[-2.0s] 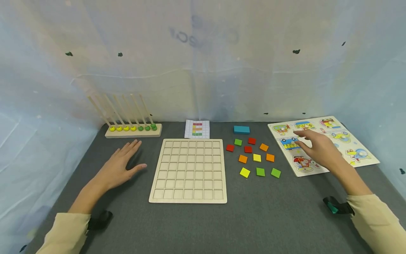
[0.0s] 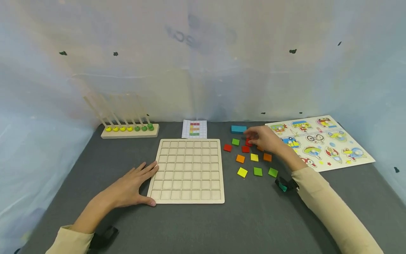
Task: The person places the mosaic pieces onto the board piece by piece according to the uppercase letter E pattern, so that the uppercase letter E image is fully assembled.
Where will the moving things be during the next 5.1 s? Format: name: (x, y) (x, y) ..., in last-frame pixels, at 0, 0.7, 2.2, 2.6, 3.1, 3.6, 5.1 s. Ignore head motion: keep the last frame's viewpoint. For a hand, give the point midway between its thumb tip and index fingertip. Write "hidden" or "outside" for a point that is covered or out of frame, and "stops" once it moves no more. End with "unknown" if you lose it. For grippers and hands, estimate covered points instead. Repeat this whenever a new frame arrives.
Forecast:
red square tile: (248, 143) (234, 142) (182, 150) stops
right hand: (245, 139) (228, 137) (175, 146) (173, 147) (176, 147) (203, 141) (221, 148)

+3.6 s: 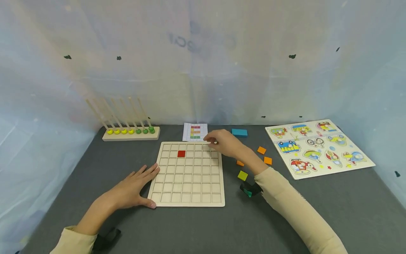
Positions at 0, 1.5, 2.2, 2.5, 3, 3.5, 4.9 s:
red square tile: hidden (227, 152) (218, 150) (209, 151) (193, 153) (189, 154) (190, 154)
right hand: (203, 144) (222, 151) (212, 148) (203, 148) (187, 151) (183, 151) (227, 148)

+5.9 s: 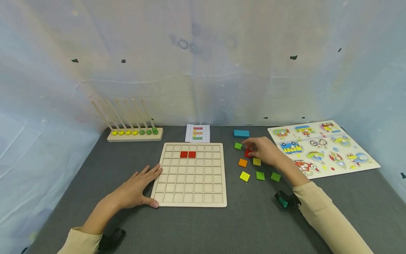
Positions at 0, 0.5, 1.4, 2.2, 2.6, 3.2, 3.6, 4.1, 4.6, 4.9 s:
red square tile: (248, 153) (240, 152) (212, 151) (200, 155) stops
right hand: (243, 150) (234, 149) (205, 149) (193, 151) (193, 152) (209, 148) (235, 151) (250, 159) stops

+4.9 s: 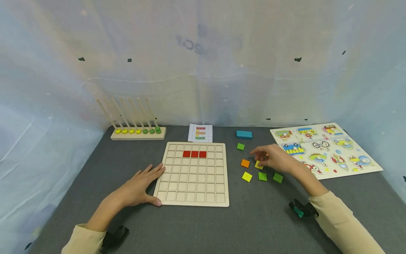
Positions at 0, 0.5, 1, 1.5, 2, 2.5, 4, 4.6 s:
yellow square tile: (259, 165) (249, 159) (234, 159) (216, 159) (194, 160) (185, 161) stops
right hand: (252, 160) (244, 155) (227, 155) (208, 154) (185, 156) (177, 157) (238, 157) (239, 162)

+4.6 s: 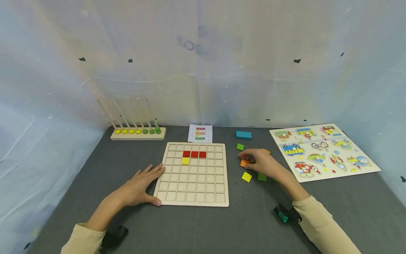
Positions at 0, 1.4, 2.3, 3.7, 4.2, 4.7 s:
orange square tile: (244, 163) (221, 163) (194, 166) (185, 169) stops
right hand: (239, 163) (214, 159) (186, 163) (183, 163) (219, 157) (258, 150)

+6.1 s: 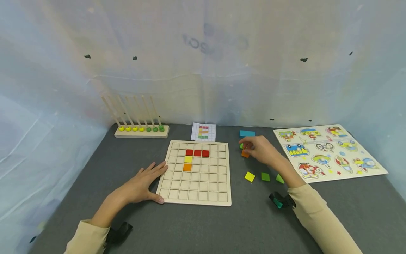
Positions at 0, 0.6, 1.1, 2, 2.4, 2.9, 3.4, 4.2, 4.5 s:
orange square tile: (245, 154) (220, 159) (203, 162) (195, 168) stops
orange square tile: (275, 163) (275, 163) (275, 163) (275, 163) (275, 163) (275, 163) (275, 163) (273, 165) (267, 162)
right hand: (240, 148) (212, 154) (195, 158) (189, 165) (202, 161) (244, 154) (269, 159) (268, 161) (261, 157)

